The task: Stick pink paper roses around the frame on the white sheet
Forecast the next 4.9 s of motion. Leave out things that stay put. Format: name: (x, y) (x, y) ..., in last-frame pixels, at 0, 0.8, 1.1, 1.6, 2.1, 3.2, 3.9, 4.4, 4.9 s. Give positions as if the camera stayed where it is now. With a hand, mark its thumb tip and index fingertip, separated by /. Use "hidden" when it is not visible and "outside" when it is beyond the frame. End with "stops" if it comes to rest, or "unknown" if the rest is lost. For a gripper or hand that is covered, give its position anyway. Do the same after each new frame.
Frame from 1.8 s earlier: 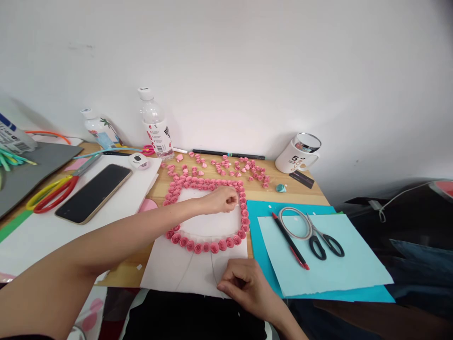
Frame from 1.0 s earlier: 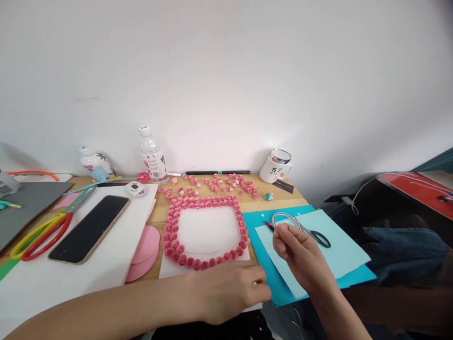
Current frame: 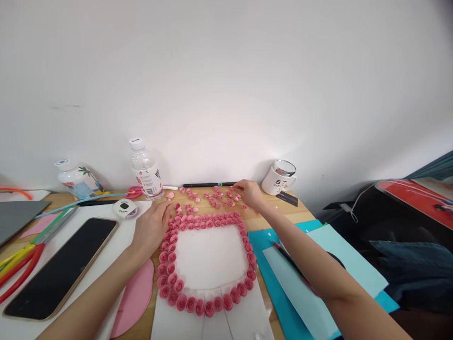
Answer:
pink paper rose: hidden (231, 186) (237, 187) (223, 240) (210, 224) (188, 291) stops
left hand: (169, 208)/(172, 205) (174, 213)/(178, 209) (193, 236)/(201, 236) (167, 217)/(179, 210) (170, 218)/(181, 212) (168, 218)/(179, 215) (171, 220)/(183, 217) (195, 244)/(207, 241) (192, 245)/(206, 243)
right hand: (240, 189)/(233, 190) (233, 189)/(229, 189) (238, 190)/(235, 188) (223, 243)/(220, 243) (210, 233)/(205, 232) (192, 290)/(188, 295) (190, 292)/(187, 293) (210, 234)/(208, 237) (222, 206)/(221, 209)

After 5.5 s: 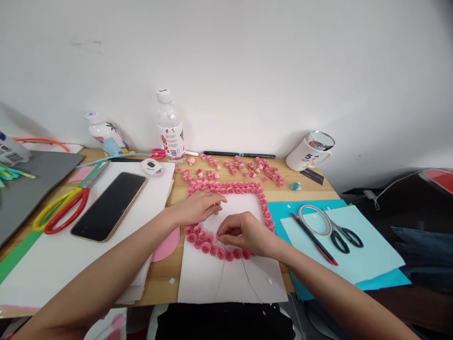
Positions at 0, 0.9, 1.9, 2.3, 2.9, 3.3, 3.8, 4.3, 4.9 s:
pink paper rose: hidden hidden hidden (239, 165) (233, 213) (226, 240) (225, 243) stops
left hand: (219, 207)/(226, 206) (218, 211)/(225, 208) (218, 210)/(223, 208) (217, 211)/(222, 208) (219, 210)/(224, 208) (222, 214)/(221, 213) (221, 213)/(221, 213) (221, 212)/(220, 214) (218, 211)/(217, 214)
right hand: (223, 241)/(221, 245) (221, 245)/(216, 248) (237, 187)/(234, 189) (241, 169)/(242, 168) (235, 215)/(235, 214) (230, 246)/(225, 242) (229, 242)/(224, 248) (224, 243)/(223, 248) (219, 165)/(217, 170)

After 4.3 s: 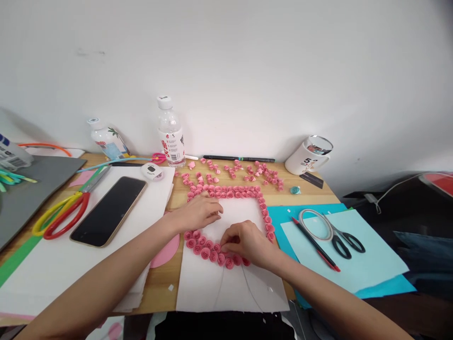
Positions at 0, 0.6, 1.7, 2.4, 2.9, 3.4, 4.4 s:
pink paper rose: hidden (216, 169) (235, 236) (233, 248) (232, 248) (241, 245) (241, 245)
right hand: (224, 249)/(223, 253) (219, 170)/(217, 174) (236, 243)/(232, 237) (232, 249)/(229, 248) (231, 252)/(230, 251) (257, 186)/(255, 187) (265, 165)/(269, 167)

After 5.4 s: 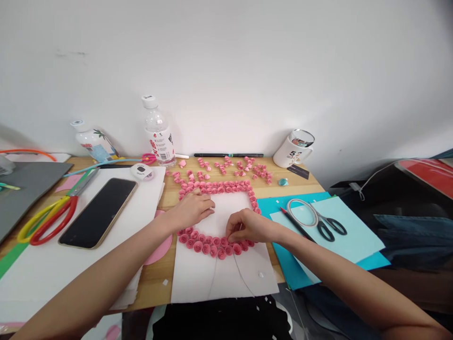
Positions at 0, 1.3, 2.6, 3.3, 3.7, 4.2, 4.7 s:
white sheet with rose frame: (220, 238) (222, 226) stops
pink paper rose: (231, 239) (236, 226) hidden hidden hidden hidden hidden
pink paper rose: hidden hidden (244, 206) (237, 228) stops
left hand: (214, 209)/(210, 212) (221, 212)/(221, 218) (228, 213)/(224, 218) (226, 214)/(226, 218) (227, 214)/(227, 218) (227, 214)/(225, 217) (226, 214)/(222, 219)
right hand: (229, 242)/(229, 242) (231, 231)/(231, 228) (247, 204)/(243, 201) (239, 229)/(235, 229) (238, 230)/(238, 227) (250, 173)/(248, 173) (246, 159)/(247, 158)

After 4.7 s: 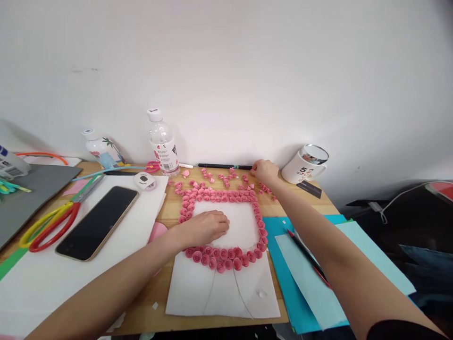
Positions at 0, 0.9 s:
pink paper rose: (253, 172) (245, 247)
right hand: (253, 172)/(254, 171) (246, 251)/(242, 249)

